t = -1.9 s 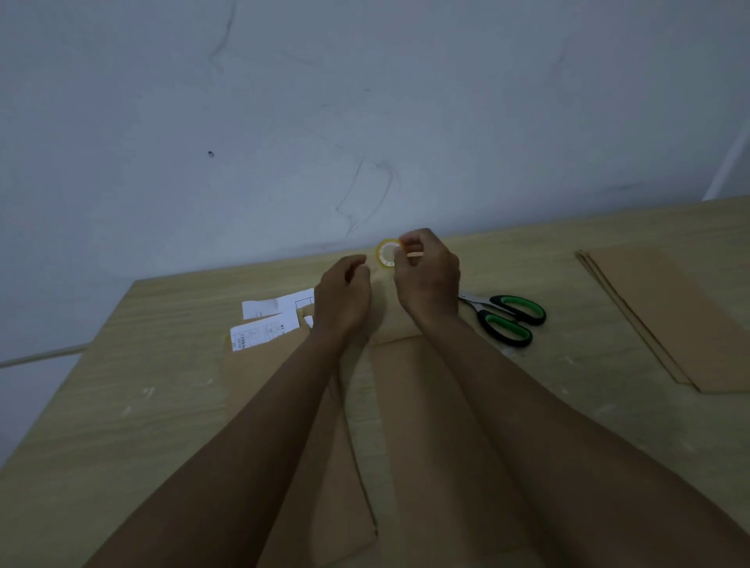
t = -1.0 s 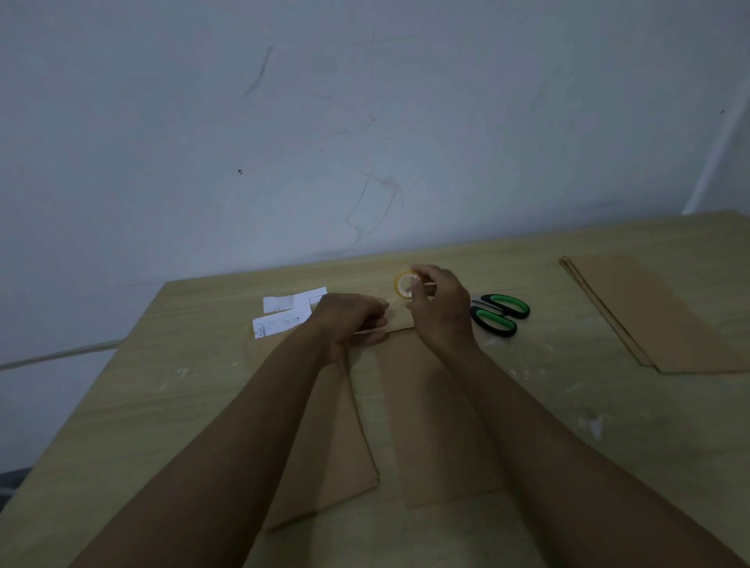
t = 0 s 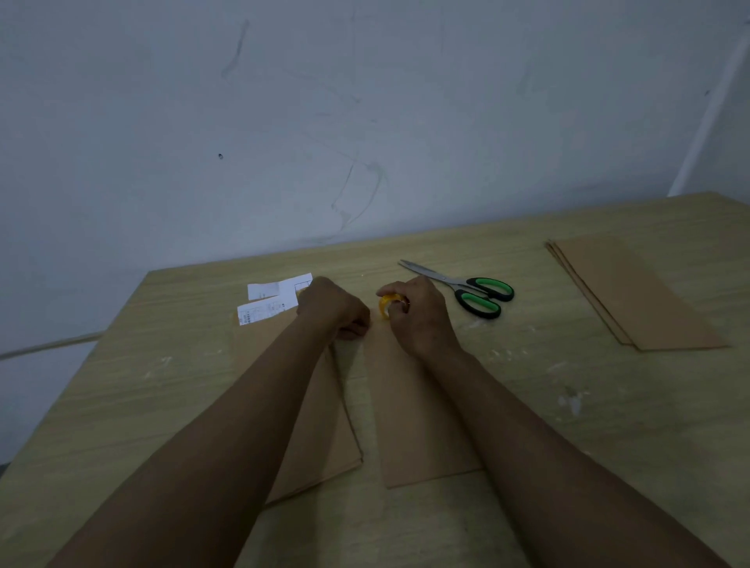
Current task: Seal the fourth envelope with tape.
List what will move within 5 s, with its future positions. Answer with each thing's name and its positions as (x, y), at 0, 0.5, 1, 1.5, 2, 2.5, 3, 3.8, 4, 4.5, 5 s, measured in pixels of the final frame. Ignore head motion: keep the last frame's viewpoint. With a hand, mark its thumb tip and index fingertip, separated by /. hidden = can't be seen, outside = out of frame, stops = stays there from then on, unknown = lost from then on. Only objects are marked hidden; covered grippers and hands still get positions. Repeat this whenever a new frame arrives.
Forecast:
yellow tape roll: (393, 306) (389, 307) (388, 306) (412, 303) (413, 301) (422, 301) (412, 301) (428, 299) (428, 299) (423, 300) (433, 298)
left hand: (367, 327)/(360, 315) (364, 321)/(358, 313) (369, 322)/(373, 328) (392, 335)/(377, 338) (398, 327)/(381, 327) (403, 328)/(387, 326) (394, 330)/(372, 315) (401, 325)/(389, 320) (402, 328)/(393, 318) (403, 327)/(403, 308) (407, 325)/(406, 305)
right hand: (399, 304)/(378, 292) (398, 304)/(379, 290) (401, 301)/(378, 287) (420, 298)/(399, 285) (422, 306)/(408, 289) (434, 302)/(418, 284) (420, 301)/(406, 285) (438, 301)/(420, 280) (437, 304)/(422, 284) (433, 303)/(416, 281) (445, 301)/(430, 282)

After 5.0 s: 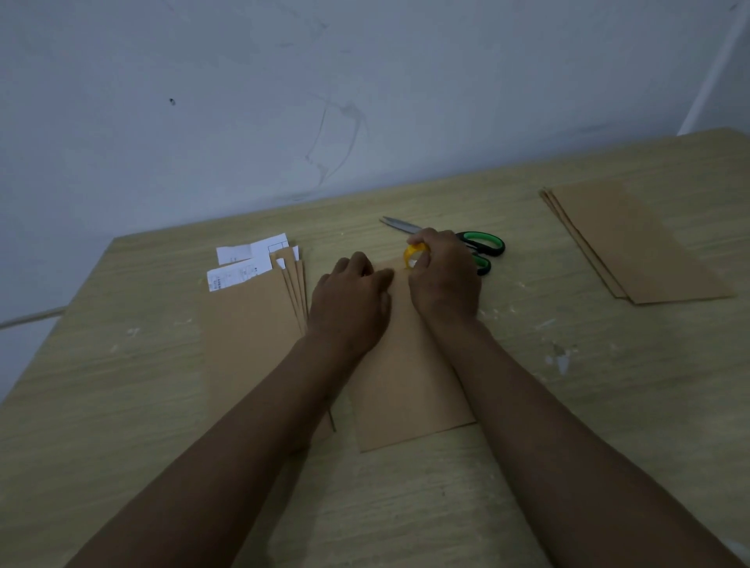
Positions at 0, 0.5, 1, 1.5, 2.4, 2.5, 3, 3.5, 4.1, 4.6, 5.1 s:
yellow tape roll: (416, 255) (422, 255) (423, 254) (433, 247) (464, 234) (459, 234) (433, 233) (414, 232) (411, 230) stops
green and black scissors: (464, 245) (464, 245) (464, 245) (464, 245) (464, 245) (464, 245) (464, 245) (470, 236) (479, 258) (503, 282) (492, 317)
left hand: (388, 286)/(388, 264) (407, 279)/(382, 275) (407, 282)/(398, 282) (410, 282)/(403, 272) (417, 281)/(408, 262) (418, 281)/(408, 263) (432, 240)/(417, 214) (420, 225)/(419, 223) (417, 224)/(412, 233) (413, 217)/(406, 229) (415, 215)/(408, 225)
right hand: (428, 258)/(412, 239) (433, 262)/(413, 239) (432, 260)/(425, 229) (439, 251)/(422, 232) (468, 236)/(460, 213) (466, 234)/(458, 212) (445, 229)/(435, 209) (462, 251)/(462, 237) (460, 259)/(476, 241) (461, 288)/(484, 277) (455, 325)/(481, 318)

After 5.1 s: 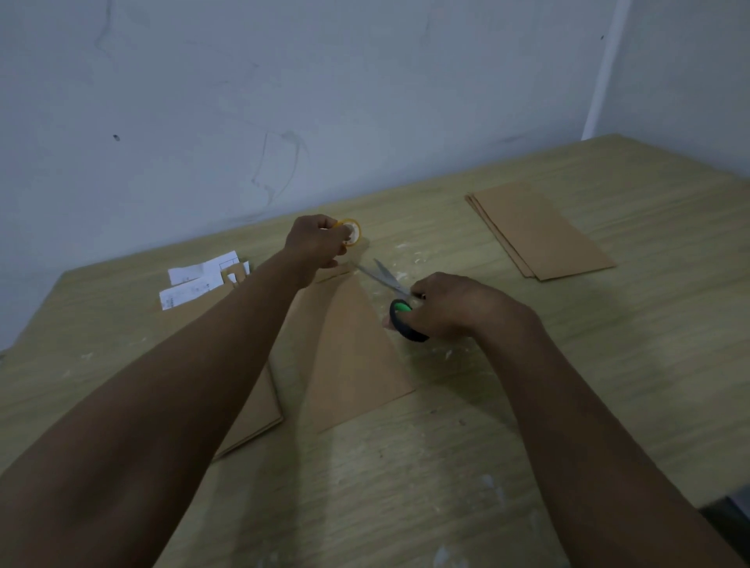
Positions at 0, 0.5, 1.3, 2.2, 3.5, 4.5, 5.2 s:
yellow tape roll: (347, 232) (352, 233) (345, 227) (334, 232) (326, 242) stops
green and black scissors: (404, 295) (378, 287) (377, 287) (380, 259) (397, 268) stops
brown envelope: (346, 343) (346, 343) (346, 343) (346, 343) (346, 343) (346, 343) (361, 341)
left hand: (350, 222)/(344, 231) (354, 225)/(352, 231) (350, 221)/(351, 229) (339, 225)/(341, 231) (303, 255)/(289, 232) (296, 256)/(290, 246) (306, 281)/(300, 268)
right hand: (389, 314)/(415, 307) (372, 306)/(392, 293) (377, 300)/(387, 292) (393, 274)/(393, 248) (325, 231)/(325, 226) (325, 239)/(321, 236) (333, 262)/(333, 244)

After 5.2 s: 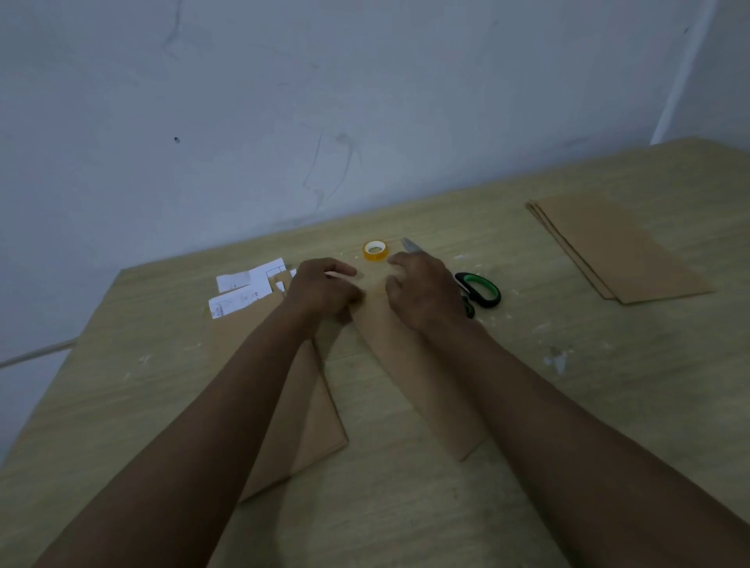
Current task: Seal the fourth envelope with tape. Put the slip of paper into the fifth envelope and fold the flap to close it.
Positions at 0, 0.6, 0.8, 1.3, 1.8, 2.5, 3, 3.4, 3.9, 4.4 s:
brown envelope: (422, 361) (417, 345) (414, 344) (364, 317) (506, 254) (601, 249) (584, 234) stops
brown envelope: (293, 398) (293, 398) (293, 398) (293, 398) (293, 398) (293, 398) (293, 398) (293, 398) (255, 390) (234, 385)
white paper slip: (240, 300) (240, 300) (240, 300) (240, 300) (240, 300) (240, 300) (240, 300) (240, 300) (240, 300) (231, 276)
left hand: (361, 292)/(355, 278) (352, 249)/(340, 219) (353, 244)/(339, 215) (357, 224)/(357, 241) (468, 188)/(472, 191) (573, 228)/(548, 209) (425, 226)/(413, 212) (262, 283)/(257, 281) (218, 324)/(197, 306) (188, 288)/(197, 286)
right hand: (390, 273)/(390, 253) (389, 257)/(409, 240) (391, 259)/(404, 242) (394, 230)/(393, 217) (519, 211)/(522, 205) (610, 218)/(620, 201) (445, 215)/(448, 197) (283, 278)/(288, 267) (262, 308)/(275, 292) (272, 271)/(268, 254)

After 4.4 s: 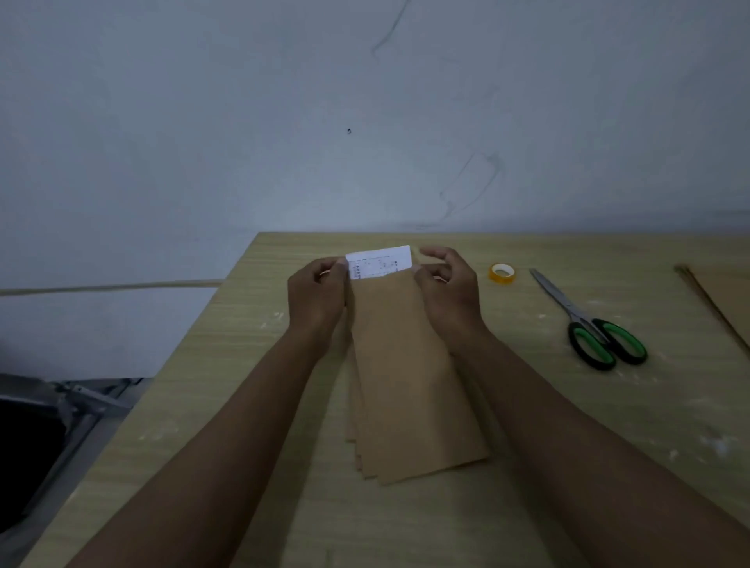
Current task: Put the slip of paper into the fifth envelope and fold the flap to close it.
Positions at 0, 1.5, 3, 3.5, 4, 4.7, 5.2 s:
brown envelope: (407, 363) (556, 299) (558, 240) (555, 246) (565, 238) (566, 224) (550, 220)
white paper slip: (380, 262) (518, 184) (522, 155) (503, 156) (519, 157) hidden hidden
left hand: (342, 263)/(351, 263) (477, 168)/(498, 166) (478, 124)/(501, 126) (480, 128)/(500, 131) (482, 120)/(505, 123) (481, 109)/(508, 109) (466, 104)/(490, 105)
right hand: (417, 267)/(418, 250) (529, 179)/(524, 197) (515, 166)/(521, 163) (525, 158)/(522, 162) (510, 178)/(523, 170) (509, 156)/(514, 161) (503, 150)/(506, 141)

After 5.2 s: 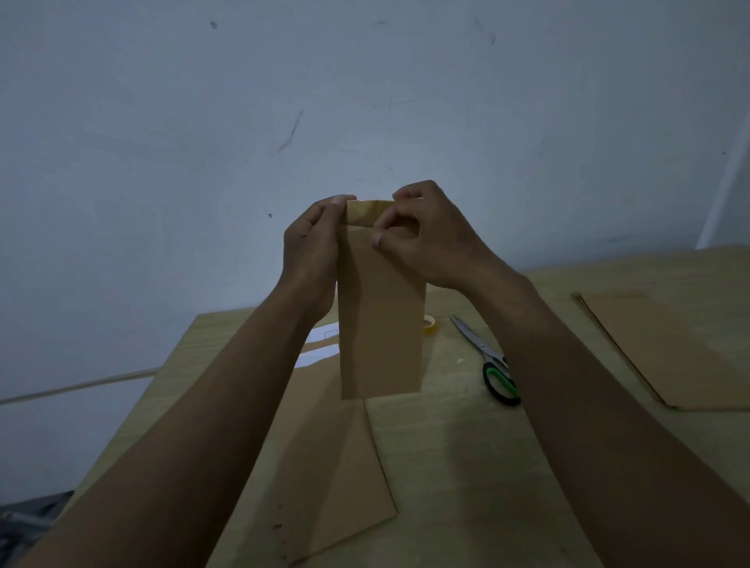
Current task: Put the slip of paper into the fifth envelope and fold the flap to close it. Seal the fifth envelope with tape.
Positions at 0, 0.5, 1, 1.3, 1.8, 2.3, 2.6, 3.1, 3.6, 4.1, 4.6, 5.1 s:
yellow tape roll: (428, 324) (428, 324) (428, 324) (428, 324) (428, 324) (427, 321) (424, 314) (424, 289) (441, 319) (444, 351) (447, 363) (452, 364)
brown envelope: (381, 305) (424, 340) (440, 392) (463, 443) (488, 465) (473, 458) stops
left hand: (337, 202)/(358, 200) (368, 227)/(378, 226) (403, 287)/(394, 281) (398, 338)/(407, 330) (418, 361)/(415, 354) (405, 320)/(402, 316) (401, 310)/(403, 309) (401, 307)/(421, 307) (413, 338)/(416, 342) (417, 364)/(413, 365) (412, 373)/(405, 373) (409, 370)/(409, 372)
right hand: (372, 235)/(374, 227) (427, 243)/(419, 228) (428, 277)/(430, 276) (455, 329)/(445, 327) (463, 351)/(457, 348) (423, 313)/(436, 313) (427, 310)/(429, 307) (430, 283)/(428, 278) (448, 313)/(444, 301) (453, 345)/(443, 335) (449, 358)/(444, 348) (453, 360)/(447, 355)

